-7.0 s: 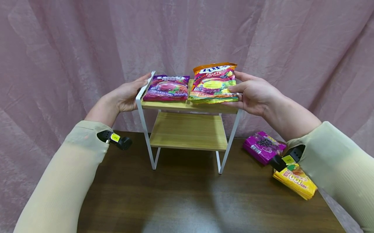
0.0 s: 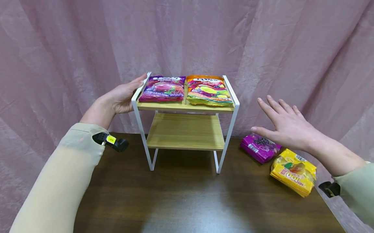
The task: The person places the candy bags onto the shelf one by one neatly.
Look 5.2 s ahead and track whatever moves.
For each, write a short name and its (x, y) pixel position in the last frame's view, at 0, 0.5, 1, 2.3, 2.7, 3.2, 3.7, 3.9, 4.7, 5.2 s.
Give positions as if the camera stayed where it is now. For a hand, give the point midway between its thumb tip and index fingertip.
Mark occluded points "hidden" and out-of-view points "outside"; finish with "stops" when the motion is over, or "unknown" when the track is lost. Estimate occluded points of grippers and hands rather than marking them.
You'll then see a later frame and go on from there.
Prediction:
right hand: (253, 114) (256, 117) (254, 122) (251, 134) (252, 135) (252, 138) (248, 137) (247, 137) (246, 139) (245, 140)

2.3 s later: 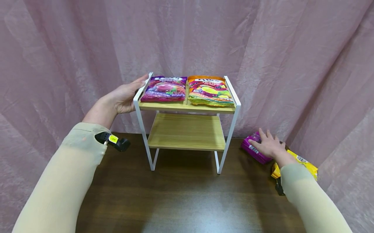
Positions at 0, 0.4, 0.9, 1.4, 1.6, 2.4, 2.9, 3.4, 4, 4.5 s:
right hand: (252, 134) (253, 136) (253, 138) (249, 138) (248, 138) (247, 139) (246, 140) (245, 141) (243, 143) (241, 144)

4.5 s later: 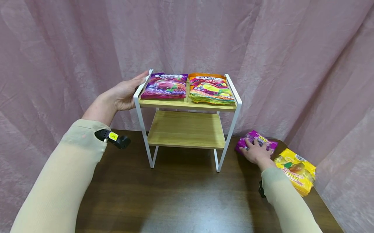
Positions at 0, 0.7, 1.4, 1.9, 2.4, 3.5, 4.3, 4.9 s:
purple Lot 100 gummy bag: (256, 146) (254, 147) (252, 150) (250, 152) (250, 154) (249, 159) (248, 161) (247, 166)

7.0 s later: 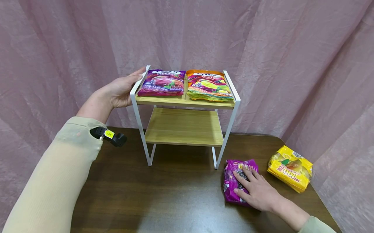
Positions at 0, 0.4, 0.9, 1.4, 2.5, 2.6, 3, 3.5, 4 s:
purple Lot 100 gummy bag: (241, 181) (240, 186) (238, 190) (232, 194) (212, 197) (210, 197) (204, 198) (200, 197) (199, 196)
right hand: (231, 180) (230, 185) (226, 190) (220, 195) (199, 197) (197, 197) (191, 197) (187, 196) (187, 194)

